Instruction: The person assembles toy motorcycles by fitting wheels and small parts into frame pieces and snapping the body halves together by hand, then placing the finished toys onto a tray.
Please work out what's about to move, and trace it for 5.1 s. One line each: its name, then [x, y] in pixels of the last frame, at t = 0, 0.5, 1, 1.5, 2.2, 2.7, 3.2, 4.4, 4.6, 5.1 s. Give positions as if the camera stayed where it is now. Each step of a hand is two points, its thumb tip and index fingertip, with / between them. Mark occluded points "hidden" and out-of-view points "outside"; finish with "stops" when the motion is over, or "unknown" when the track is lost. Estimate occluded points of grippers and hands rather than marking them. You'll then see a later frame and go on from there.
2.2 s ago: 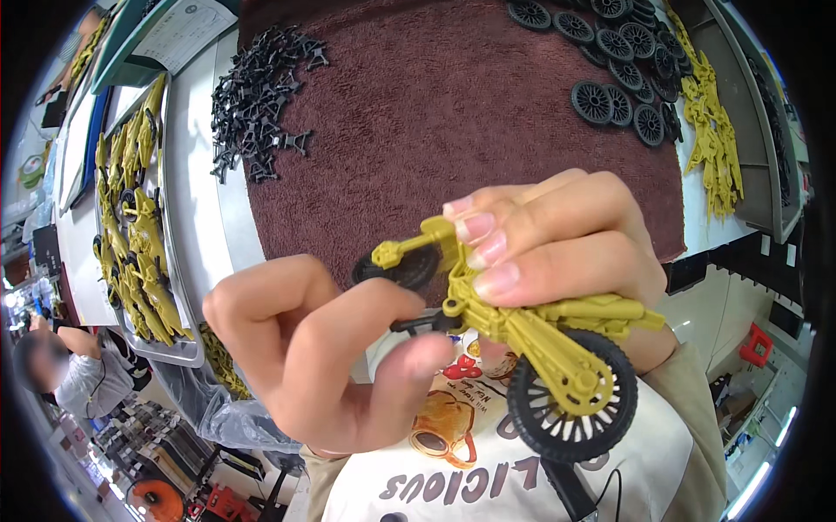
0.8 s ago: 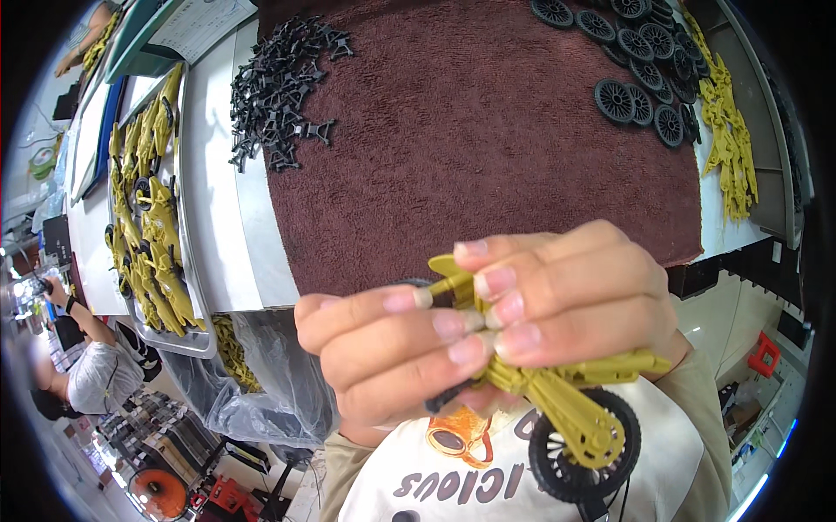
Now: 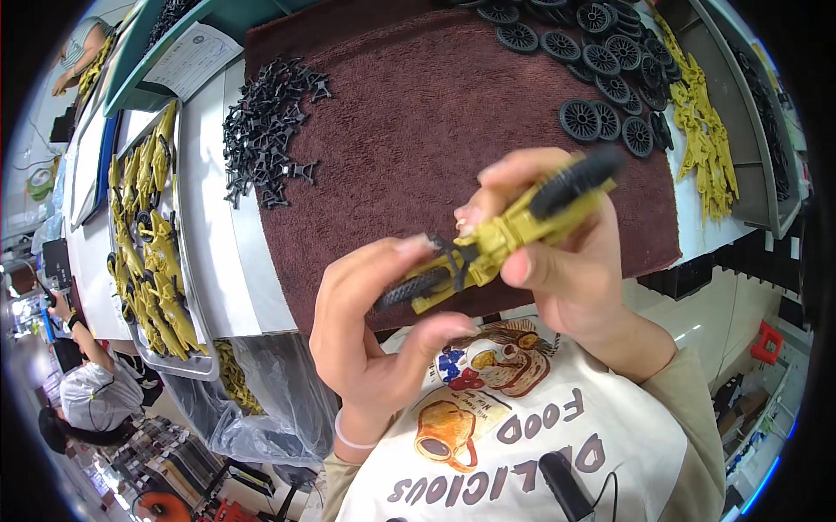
assembled yellow toy motorcycle: [503, 238] [458, 237] [111, 361] [121, 336] [138, 324] stops
left hand: [469, 322]/[403, 257] [417, 298]/[364, 242] [98, 381]/[95, 362] [105, 336]/[110, 326] [135, 344]/[134, 340] [295, 329]/[283, 332] [302, 339]/[295, 336] [310, 348]/[287, 347] [291, 352]/[279, 350] [304, 331]/[299, 324]
right hand: [513, 286]/[483, 181] [506, 239]/[509, 161] [498, 232]/[492, 173] [475, 239]/[467, 204] [447, 235]/[436, 203] [472, 194]/[453, 175] [458, 193]/[435, 183] [379, 217]/[364, 222] [360, 230]/[345, 234] [340, 247]/[326, 251]

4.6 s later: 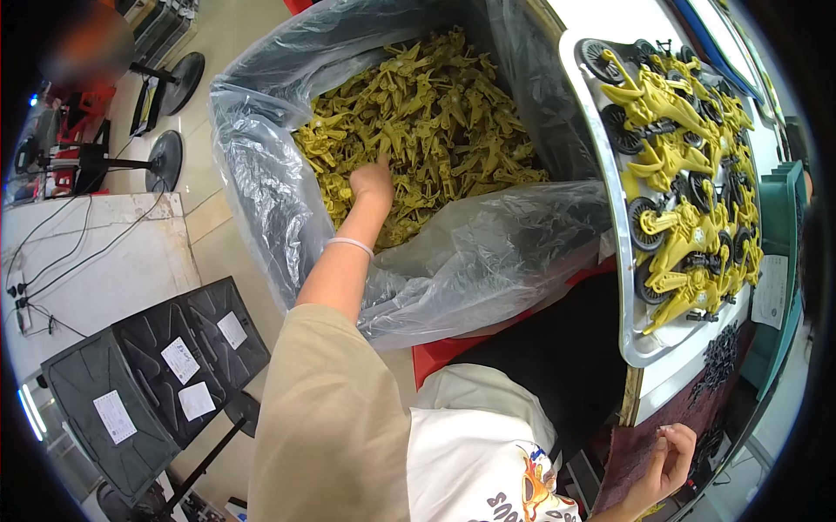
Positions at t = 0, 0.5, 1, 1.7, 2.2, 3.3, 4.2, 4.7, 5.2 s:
yellow motorcycle body half with axle pegs: hidden hidden [383, 132] [549, 464] [595, 510] [663, 477] [658, 466] stops
yellow motorcycle body half with sockets: hidden hidden [413, 113] [523, 443] [627, 494] [679, 410] [693, 424] stops
black spoked toy wheel: hidden hidden hidden hidden hidden hidden [665, 483] [660, 493] [648, 485]
black spoked toy wheel: hidden hidden hidden hidden hidden hidden hidden [711, 442] [666, 480]
left hand: [387, 185]/[382, 163] [428, 210]/[431, 197] [415, 80]/[415, 92] [599, 429]/[553, 432] [644, 507]/[640, 494] [682, 412]/[700, 403] [695, 459]/[699, 459] [700, 441]/[708, 439] [659, 463]/[666, 468]
right hand: [664, 439]/[667, 435] [662, 433]/[665, 429] [654, 439]/[659, 434] [578, 487]/[608, 463] [585, 499]/[630, 463] [650, 480]/[674, 470] [657, 483]/[667, 485] [661, 493]/[669, 490] [649, 486]/[655, 477]

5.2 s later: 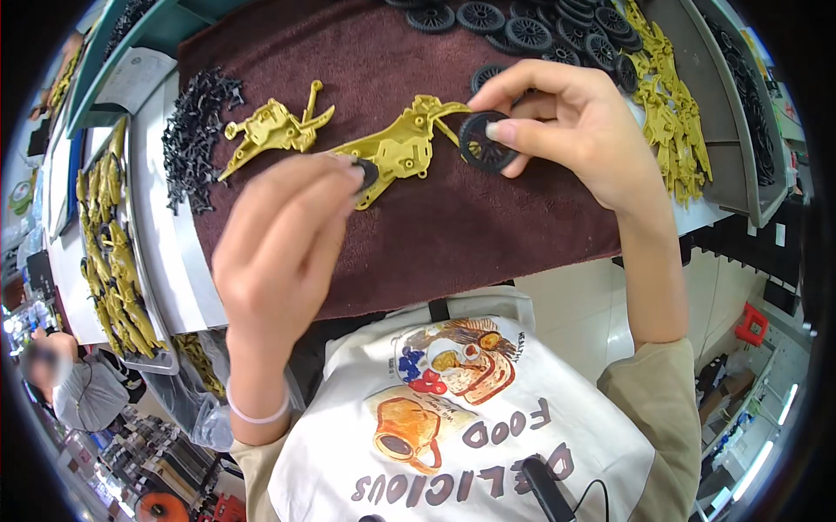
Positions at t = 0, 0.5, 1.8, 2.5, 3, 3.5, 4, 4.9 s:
black spoked toy wheel: [487, 140] [468, 156] stops
black spoked toy wheel: [358, 175] [360, 198] [356, 206] stops
left hand: [345, 192]/[347, 173] [352, 237]/[358, 220] [219, 171]/[200, 170] [241, 183]/[229, 173] [240, 196]/[228, 182] [236, 202]/[224, 191] [236, 200]/[224, 187] [233, 190]/[214, 175]
right hand: [496, 129]/[481, 113] [474, 148]/[469, 133] outside outside outside outside outside [218, 1]/outside

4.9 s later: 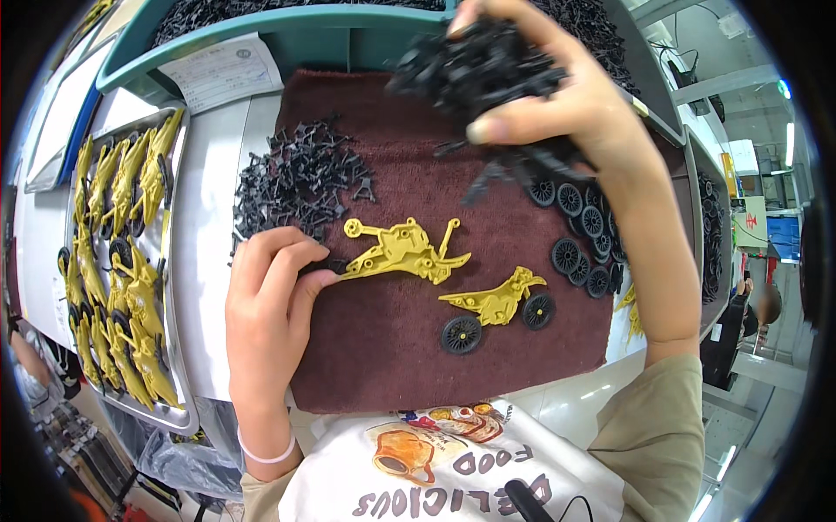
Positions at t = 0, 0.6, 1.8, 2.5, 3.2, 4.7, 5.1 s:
yellow motorcycle body half with axle pegs: [499, 301] [499, 301] [499, 301] [499, 301] [499, 301] [505, 323] [518, 325]
black spoked toy wheel: [538, 311] [538, 311] [538, 311] [538, 311] [538, 311] [544, 324] [562, 305]
black spoked toy wheel: [461, 335] [461, 335] [461, 335] [461, 335] hidden [477, 365] [497, 379]
handful of black toy handlebars: [481, 76] [429, 139] [441, 182] stops
black toy handlebar: hidden hidden [518, 256] [514, 252] [514, 256] [517, 287] [513, 278]
left hand: [324, 275]/[313, 255] [315, 271]/[316, 261] [501, 355]/[502, 351] [501, 354]/[498, 352] [484, 355]/[491, 351] [492, 326]/[469, 314] [520, 328]/[509, 327]
right hand: [463, 110]/[459, 31] [457, 130]/[442, 103] [540, 257]/[553, 247] [560, 254]/[560, 257] [549, 254]/[560, 266] [565, 340]/[572, 316] [569, 344]/[576, 332]

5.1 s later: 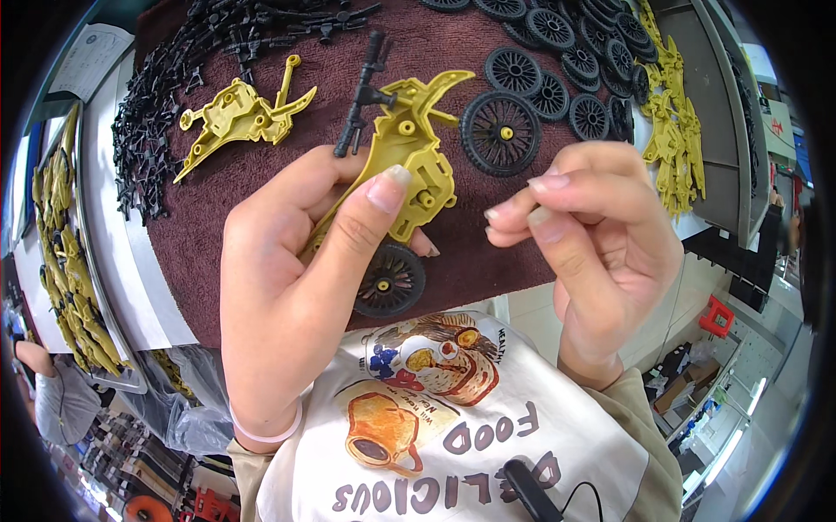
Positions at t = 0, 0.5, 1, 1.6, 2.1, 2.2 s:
yellow motorcycle body half with axle pegs: [402, 176] [406, 176] [410, 176] [357, 231] [337, 214] [338, 211]
yellow motorcycle body half with sockets: [238, 116] [238, 116] [238, 116] [238, 116] [221, 125] [202, 130]
black spoked toy wheel: [500, 133] [501, 131] [502, 130] [429, 239] [412, 226] [415, 220]
black spoked toy wheel: [385, 281] [390, 286] [395, 291] [320, 307] [307, 282] [304, 276]
black toy handlebar: [363, 95] [365, 96] [366, 96] [375, 163] [342, 152] [343, 146]
small black toy kickstand: [516, 200] [503, 211] [462, 213] [383, 280] [360, 267] [362, 262]
right hand: [537, 209]/[537, 179] [496, 222]/[528, 202] [469, 219]/[472, 211] [398, 61]/[384, 34] [240, 115]/[226, 97] [225, 104]/[224, 86]

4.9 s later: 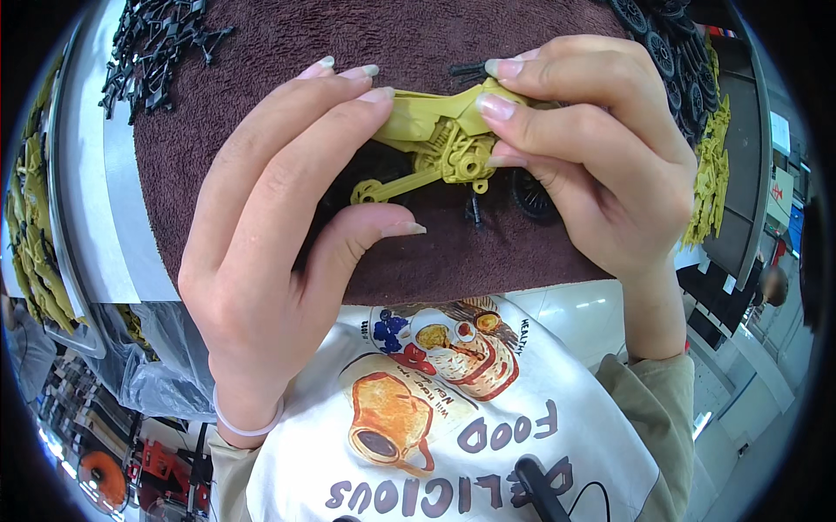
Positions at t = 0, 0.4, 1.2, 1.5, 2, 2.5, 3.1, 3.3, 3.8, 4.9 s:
yellow motorcycle body half with axle pegs: [421, 95] [421, 95] [442, 106] [457, 120] [449, 168] [448, 144] [511, 198] [519, 216] [505, 196] [593, 275]
yellow motorcycle body half with sockets: [447, 133] [448, 128] [457, 139] [462, 157] [457, 215] [452, 184] [490, 252] [492, 271] [490, 243] [499, 317]
black spoked toy wheel: [366, 180] [366, 180] [379, 181] [333, 187] [323, 194] [310, 202] hidden hidden hidden [594, 369]
black toy handlebar: [481, 69] [481, 69] [515, 72] [546, 98] [603, 140] [601, 145] [652, 244] [650, 266] [645, 229] hidden
small black toy kickstand: [474, 209] [474, 209] [468, 212] hidden hidden hidden hidden hidden hidden [424, 329]
left hand: [394, 207]/[371, 98] [379, 189]/[372, 84] [395, 207]/[377, 110] [386, 215]/[341, 101] [437, 311]/[375, 149] [417, 228]/[379, 116] [414, 428]/[351, 186] [414, 429]/[343, 207] [417, 402]/[335, 141] [455, 269]/[508, 237]
right hand: [500, 146]/[501, 117] [519, 153]/[514, 112] [513, 183]/[565, 66] [505, 228]/[505, 100] [547, 296]/[527, 118] [548, 269]/[545, 111] [522, 348]/[571, 189] [521, 357]/[567, 208] [523, 338]/[572, 191] [510, 271]/[535, 189]

